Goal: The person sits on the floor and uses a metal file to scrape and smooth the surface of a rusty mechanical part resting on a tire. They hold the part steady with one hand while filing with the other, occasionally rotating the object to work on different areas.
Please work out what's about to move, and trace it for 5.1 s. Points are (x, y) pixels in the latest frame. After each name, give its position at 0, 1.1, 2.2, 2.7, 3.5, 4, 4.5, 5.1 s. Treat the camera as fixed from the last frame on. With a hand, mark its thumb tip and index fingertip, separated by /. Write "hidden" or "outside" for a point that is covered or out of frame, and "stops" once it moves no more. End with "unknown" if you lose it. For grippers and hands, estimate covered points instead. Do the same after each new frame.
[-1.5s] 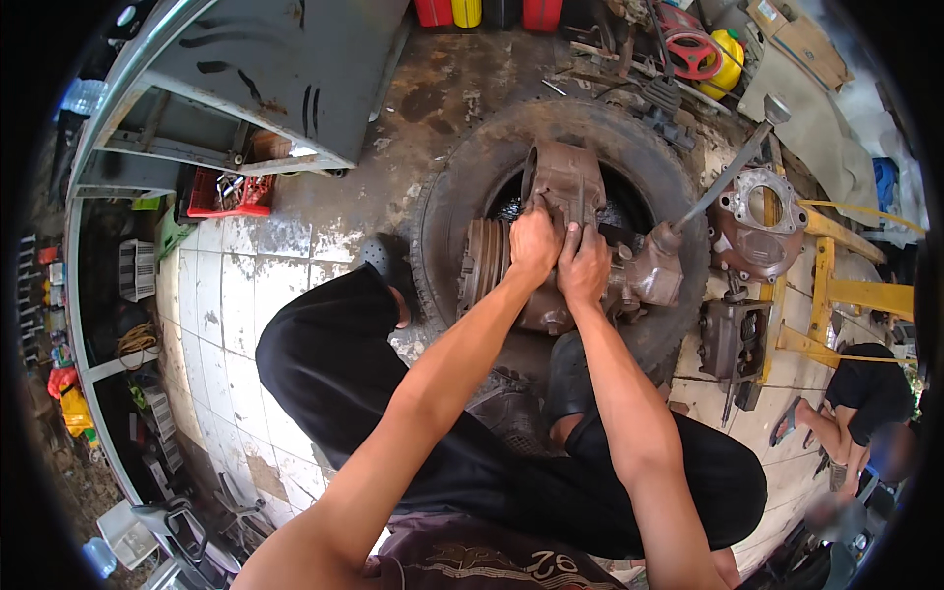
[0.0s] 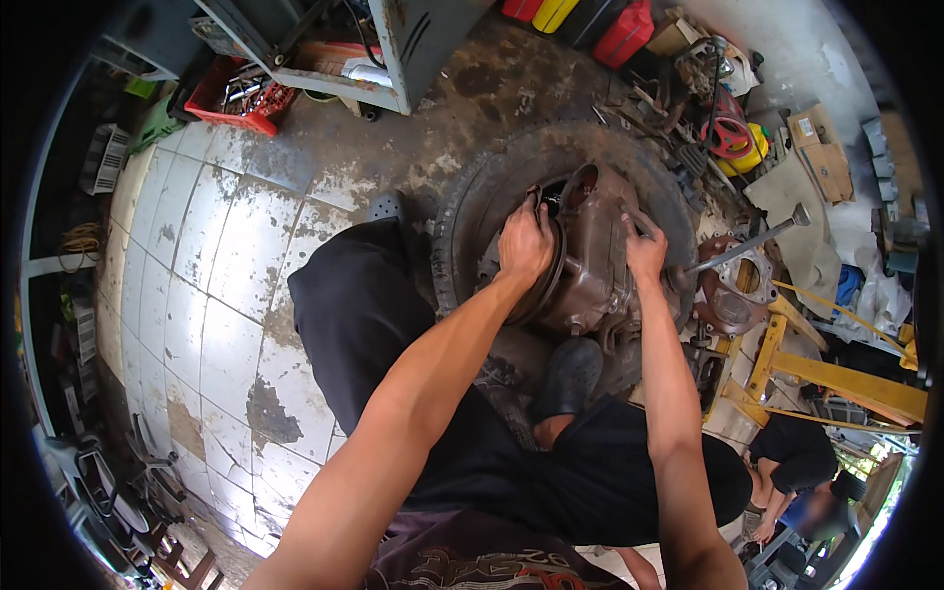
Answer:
grey metal file: (637, 223) (613, 182) (626, 249) stops
piece of brown sandpaper: (537, 198) (537, 196) hidden (564, 226) (576, 220) stops
left hand: (543, 207)/(531, 194) (542, 205)/(532, 196) (561, 210)/(562, 211) (572, 247)/(568, 220) (593, 230)/(574, 214) stops
right hand: (618, 218)/(624, 212) (588, 192)/(600, 202) (625, 233)/(626, 226) (624, 232)/(623, 225) stops

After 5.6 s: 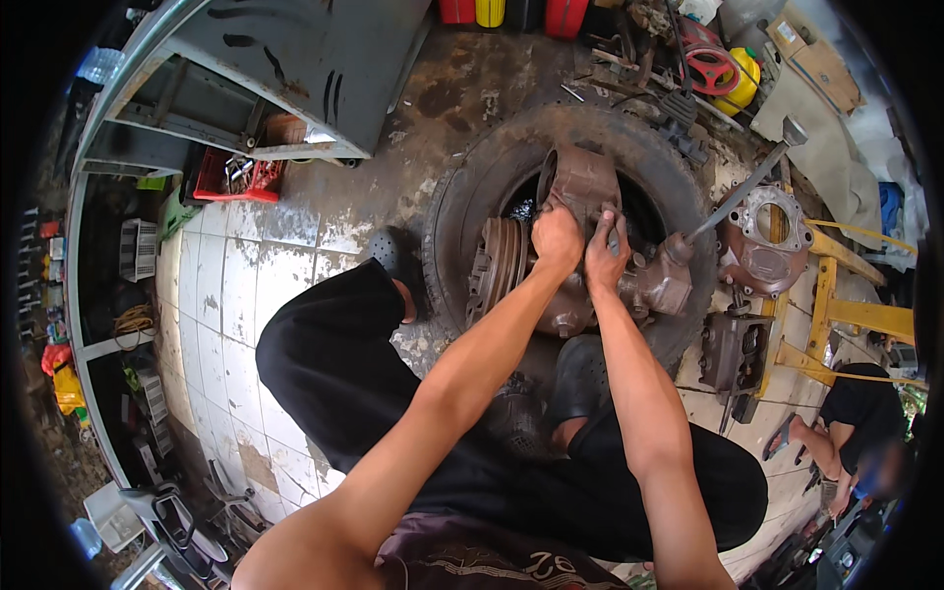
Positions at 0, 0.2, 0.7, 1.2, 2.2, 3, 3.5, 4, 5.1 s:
left hand: (566, 219)/(553, 205) (570, 228)/(564, 229) (572, 219)/(554, 205) (573, 216)/(557, 220) (572, 240)/(555, 213) (572, 230)/(555, 201) (571, 231)/(558, 199) (567, 237)/(554, 211) (573, 226)/(556, 201)

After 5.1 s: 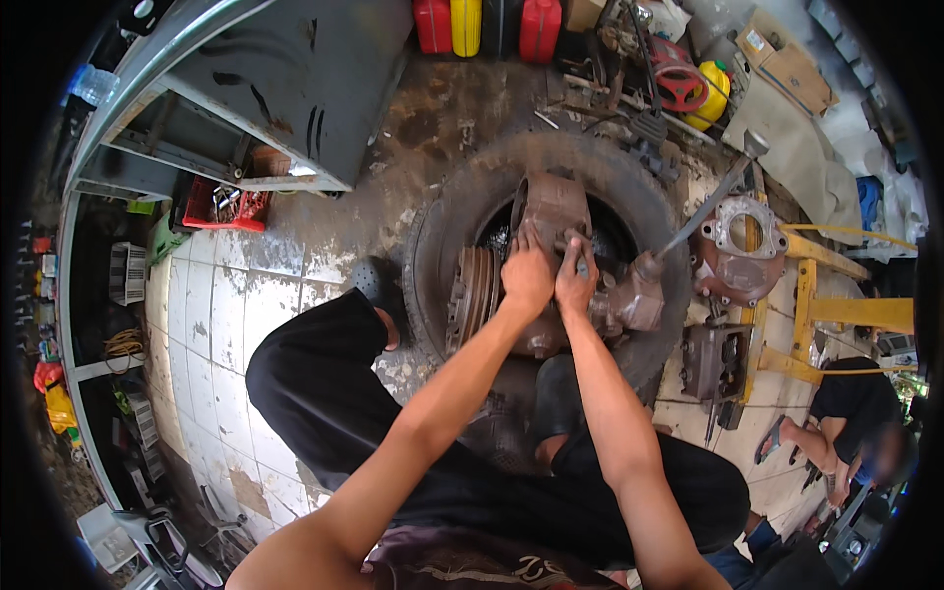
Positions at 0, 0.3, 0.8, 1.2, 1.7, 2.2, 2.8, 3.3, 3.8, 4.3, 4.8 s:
piece of brown sandpaper: (527, 229) (523, 237) (528, 240) (507, 227) (474, 209) (514, 222) (518, 228) (521, 233) (522, 236) (523, 239) (522, 229)
left hand: (544, 250)/(526, 227) (545, 250)/(526, 231) (542, 240)/(514, 224) (548, 246)/(534, 257) (479, 208)/(470, 221) (519, 245)/(518, 222) (534, 270)/(525, 266) (538, 244)/(526, 226) (539, 248)/(527, 227) stops

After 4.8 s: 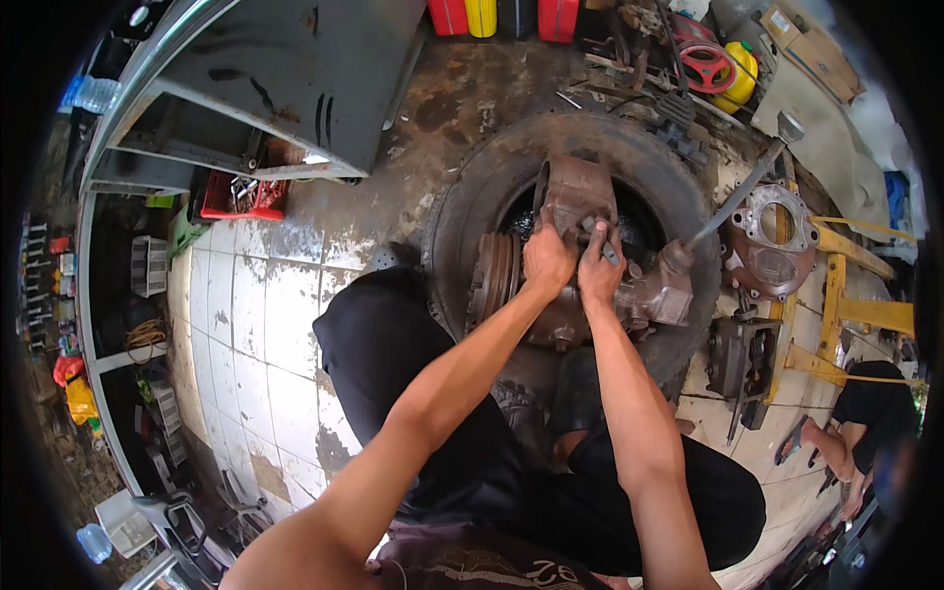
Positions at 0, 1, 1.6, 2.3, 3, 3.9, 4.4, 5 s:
left hand: (571, 232)/(547, 217) (577, 239)/(539, 207) (574, 235)/(537, 203) (573, 229)/(542, 207) (566, 232)/(532, 210) (569, 234)/(540, 219) (570, 229)/(538, 207) (582, 226)/(572, 214)

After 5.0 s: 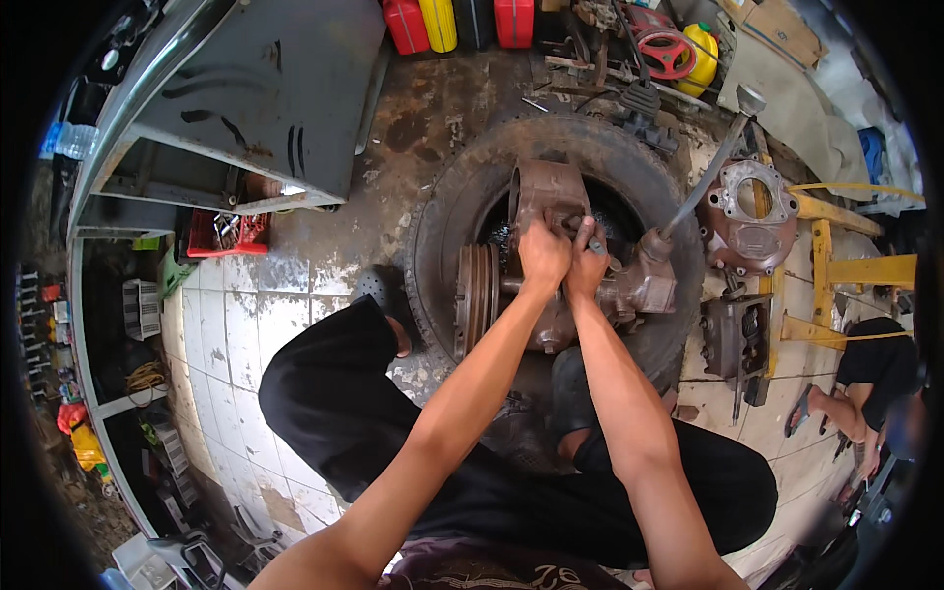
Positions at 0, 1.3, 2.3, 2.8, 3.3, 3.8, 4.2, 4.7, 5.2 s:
grey metal file: (593, 243) (581, 205) (553, 184) (560, 171) (541, 188) (536, 216) (534, 243) (541, 228) (542, 209)
piece of brown sandpaper: hidden (397, 312) (405, 308) (404, 295) (402, 287) hidden hidden hidden hidden
left hand: (556, 226)/(546, 216) (437, 326)/(439, 316) (446, 321)/(449, 314) (447, 305)/(450, 298) (443, 301)/(446, 292) (433, 300)/(440, 289) (438, 294)/(442, 285) (443, 294)/(444, 286) (436, 297)/(443, 291)
right hand: (585, 216)/(578, 220) (549, 201)/(562, 207) (538, 183)/(561, 188) (537, 179)/(541, 189) (524, 200)/(546, 212) (519, 233)/(548, 235) (524, 251)/(538, 242) (517, 228)/(529, 224) (519, 213)/(536, 206)

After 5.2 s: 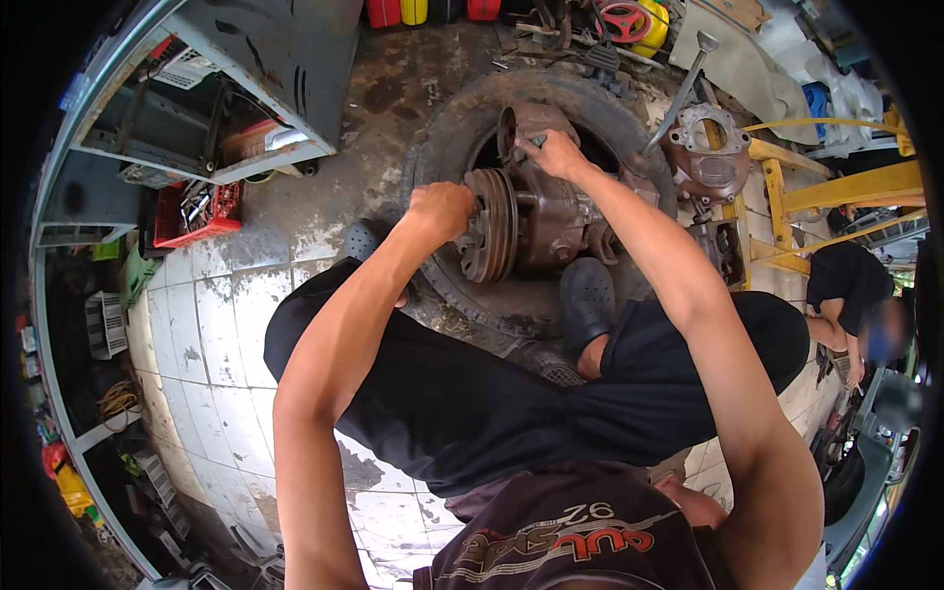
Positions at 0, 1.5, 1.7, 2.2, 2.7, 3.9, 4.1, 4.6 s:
grey metal file: (535, 140) (535, 72) (513, 85) (457, 62) (502, 149) (524, 216) stops
piece of brown sandpaper: hidden (483, 124) (501, 116) (500, 123) (522, 134) (523, 159) (531, 174) (531, 169)
left hand: (451, 218)/(455, 214) (468, 101)/(473, 109) (490, 106)/(474, 93) (469, 85)/(451, 98) (462, 168)/(454, 162) (487, 214)/(483, 206) stops
right hand: (517, 143)/(528, 141) (502, 62)/(506, 99) (498, 57)/(494, 92) (490, 136)/(482, 112) (549, 144)/(530, 134) (555, 171)/(527, 169) (560, 175)/(525, 177) (565, 170)/(529, 171)

